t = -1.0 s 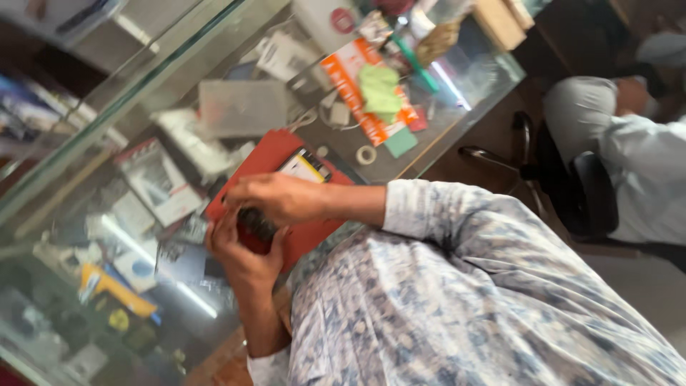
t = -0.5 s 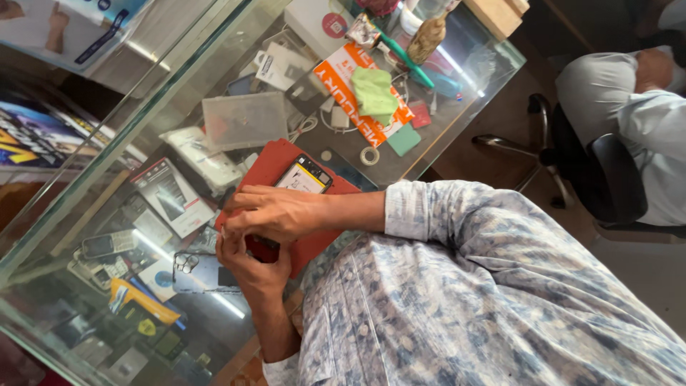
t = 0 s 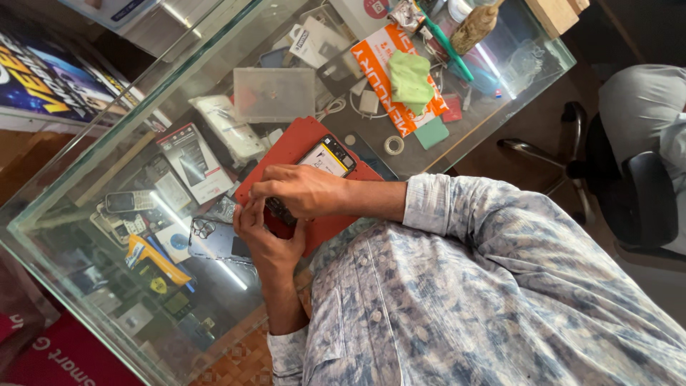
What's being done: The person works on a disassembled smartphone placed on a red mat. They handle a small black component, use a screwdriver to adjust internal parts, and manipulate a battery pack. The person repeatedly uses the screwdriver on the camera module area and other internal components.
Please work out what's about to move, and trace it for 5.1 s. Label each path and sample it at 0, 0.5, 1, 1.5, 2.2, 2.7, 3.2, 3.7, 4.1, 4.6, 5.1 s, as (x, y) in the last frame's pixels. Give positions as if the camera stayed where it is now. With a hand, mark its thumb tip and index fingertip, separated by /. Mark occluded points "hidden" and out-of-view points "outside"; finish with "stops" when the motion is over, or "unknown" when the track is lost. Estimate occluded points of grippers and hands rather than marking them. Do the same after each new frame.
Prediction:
yellow-orange utility knife: hidden (329, 101) (347, 105) stops
blue-handled screwdriver: hidden hidden hidden hidden (461, 162) (456, 216) (500, 216) hidden hidden hidden hidden
light green cloth: (411, 79) (411, 79) (380, 86) (380, 96) stops
left hand: (308, 213)/(258, 198) (308, 211)/(268, 197) (309, 203)/(279, 178) (307, 206)/(277, 184) (309, 203)/(276, 180) (311, 199)/(301, 173) (315, 199)/(287, 165) (314, 191)/(306, 161) (322, 214)/(322, 203) (198, 260)/(159, 268) (195, 244)/(168, 249)
right hand: (276, 201)/(253, 191) (340, 123)/(334, 101) (386, 129)/(382, 124) (449, 134)/(451, 114) (460, 156)/(454, 160) (462, 221)/(446, 211) (486, 212)/(487, 207) (439, 99)/(441, 88) (417, 111)/(423, 80) (408, 207)/(396, 194) (421, 230)/(401, 219)

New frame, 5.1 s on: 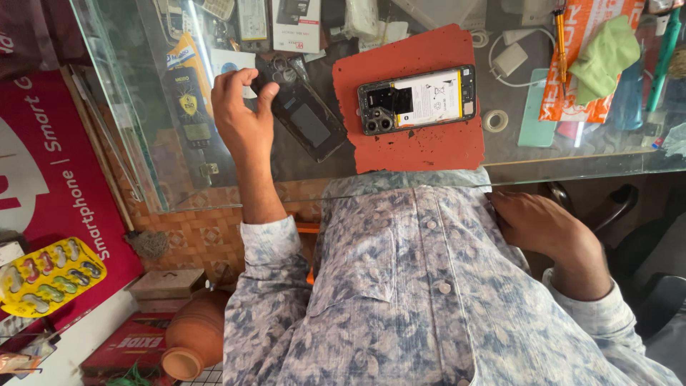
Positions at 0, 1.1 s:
left hand: (281, 84)/(252, 71) (269, 31)/(262, 35)
right hand: (495, 220)/(481, 198) (483, 168)/(488, 157)

